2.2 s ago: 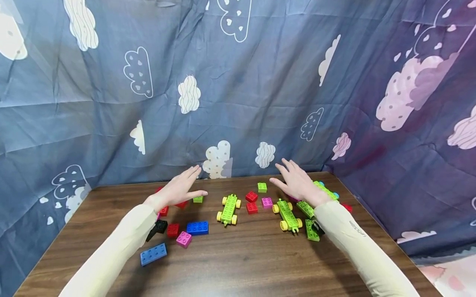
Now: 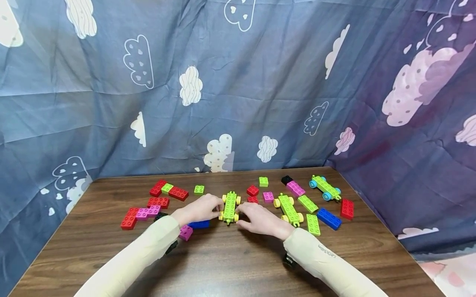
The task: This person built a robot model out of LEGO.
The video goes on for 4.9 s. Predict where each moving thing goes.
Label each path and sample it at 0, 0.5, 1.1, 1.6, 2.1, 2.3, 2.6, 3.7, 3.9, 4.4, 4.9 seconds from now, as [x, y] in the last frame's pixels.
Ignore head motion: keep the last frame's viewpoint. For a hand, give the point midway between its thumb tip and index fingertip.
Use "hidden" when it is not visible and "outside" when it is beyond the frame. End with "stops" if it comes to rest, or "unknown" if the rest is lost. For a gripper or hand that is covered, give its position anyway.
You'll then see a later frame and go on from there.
green LEGO car base with yellow wheels: [230, 207] [232, 211] [232, 212] [232, 214] [233, 217] [233, 219] stops
left hand: [229, 214] [231, 218] [233, 211] [233, 215] [234, 218] [234, 219] [234, 222] stops
right hand: [244, 219] [246, 220] [247, 222] [248, 224] [249, 227] [249, 229] [250, 231] [248, 224] stops

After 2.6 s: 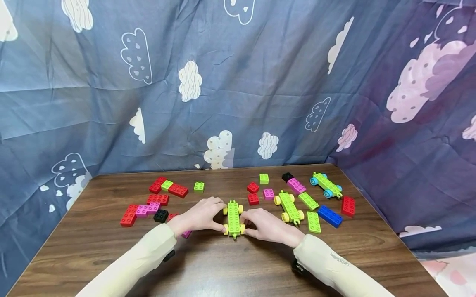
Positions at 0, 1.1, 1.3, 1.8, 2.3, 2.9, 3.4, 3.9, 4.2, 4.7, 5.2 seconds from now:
left hand: [234, 219] [235, 223] [234, 224] [234, 222] [233, 221] [228, 215] [217, 216] [199, 223] [193, 228] [193, 230] [192, 233]
right hand: [250, 229] [248, 221] stops

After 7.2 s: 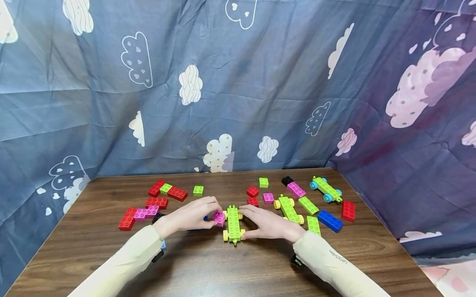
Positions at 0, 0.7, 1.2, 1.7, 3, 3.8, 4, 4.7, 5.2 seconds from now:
small pink square LEGO brick: [219, 219] [228, 214] [231, 213] stops
left hand: [227, 219] [236, 215] [239, 215] stops

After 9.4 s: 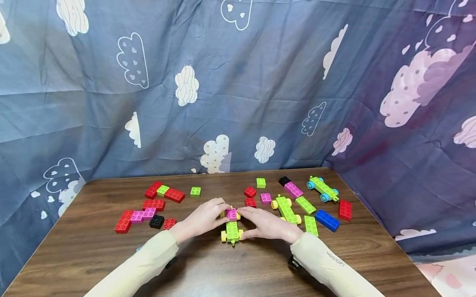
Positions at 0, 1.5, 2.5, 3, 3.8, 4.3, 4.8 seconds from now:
left hand: [238, 216] [232, 212] [225, 214] [219, 217] [215, 220] [221, 220] [225, 217]

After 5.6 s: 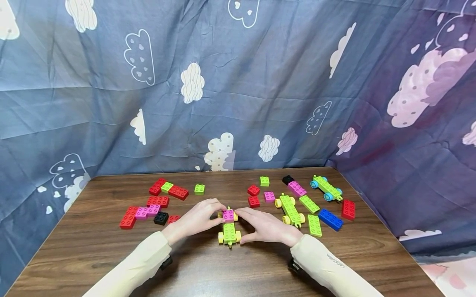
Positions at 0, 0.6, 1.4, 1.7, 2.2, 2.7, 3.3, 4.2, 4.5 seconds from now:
right hand: [244, 226] [261, 212] [307, 198] [316, 210] [319, 227] [321, 229] [321, 232] [321, 235] [317, 223]

